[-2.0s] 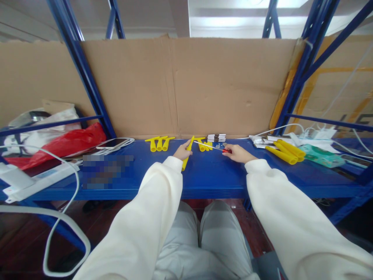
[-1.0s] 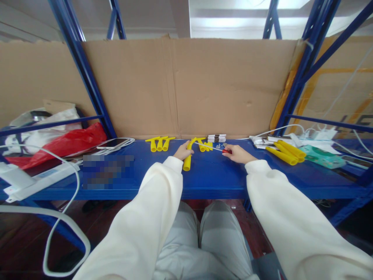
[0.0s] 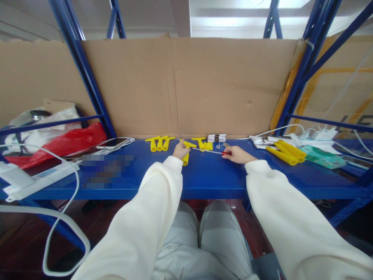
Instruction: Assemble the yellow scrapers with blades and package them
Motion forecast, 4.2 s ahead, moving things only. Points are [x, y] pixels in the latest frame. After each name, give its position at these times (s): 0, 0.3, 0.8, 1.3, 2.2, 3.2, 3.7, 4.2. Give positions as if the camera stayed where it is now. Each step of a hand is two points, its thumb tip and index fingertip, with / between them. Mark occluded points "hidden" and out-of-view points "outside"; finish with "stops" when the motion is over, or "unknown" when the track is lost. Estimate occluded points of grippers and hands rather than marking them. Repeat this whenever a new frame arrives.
black and white blade sleeve: [217, 135] [217, 135] [217, 135] [217, 135] [217, 135] [216, 135] [221, 129] [216, 129]
left hand: [190, 151]/[184, 140] [192, 151]/[185, 141] [191, 151]/[187, 140] [190, 150]/[187, 141] [186, 149]/[190, 142] [188, 148]/[192, 142] [187, 147]/[190, 142] [194, 149]/[189, 149]
right hand: [222, 155]/[224, 157] [224, 157]/[224, 157] [225, 156]/[224, 156] [223, 156]/[222, 153] [227, 138]/[226, 137] [219, 134]/[223, 134] [225, 125]/[232, 122] [221, 133]/[222, 130]

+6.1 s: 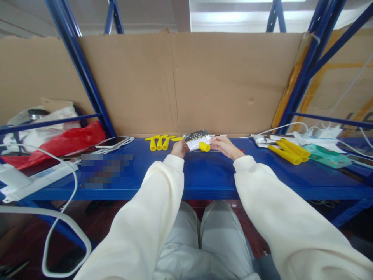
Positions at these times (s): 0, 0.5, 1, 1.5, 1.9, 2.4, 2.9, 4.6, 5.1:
yellow scraper: hidden [208, 155] [211, 155] [211, 155] [210, 153] [212, 154] [222, 148] [267, 154] hidden
black and white blade sleeve: [197, 139] [198, 140] [200, 138] [199, 139] [197, 139] [196, 142] [206, 134] [255, 145] [257, 144]
right hand: [206, 141]/[210, 141] [207, 141]/[211, 142] [208, 138]/[214, 140] [208, 139]/[212, 140] [203, 145]/[210, 142] [201, 151]/[201, 145] [216, 145]/[207, 140] [257, 149]/[256, 148] unknown

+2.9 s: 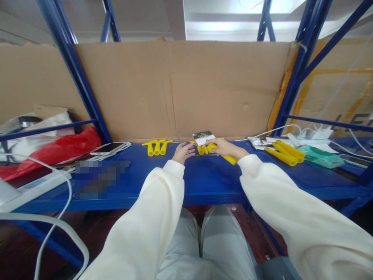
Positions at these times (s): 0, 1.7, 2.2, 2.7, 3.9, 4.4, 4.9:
yellow scraper: [220, 152] [264, 156] hidden hidden [271, 156] stops
black and white blade sleeve: [203, 138] [252, 147] [254, 147] [256, 146] [260, 146] stops
left hand: [194, 143]/[187, 141] [193, 146]/[189, 143] [193, 146]/[190, 143] [193, 147]/[190, 143] [193, 150]/[195, 148] [173, 153]/[167, 147] [173, 151]/[174, 150]
right hand: [214, 149]/[205, 144] [254, 151]/[253, 150] unknown

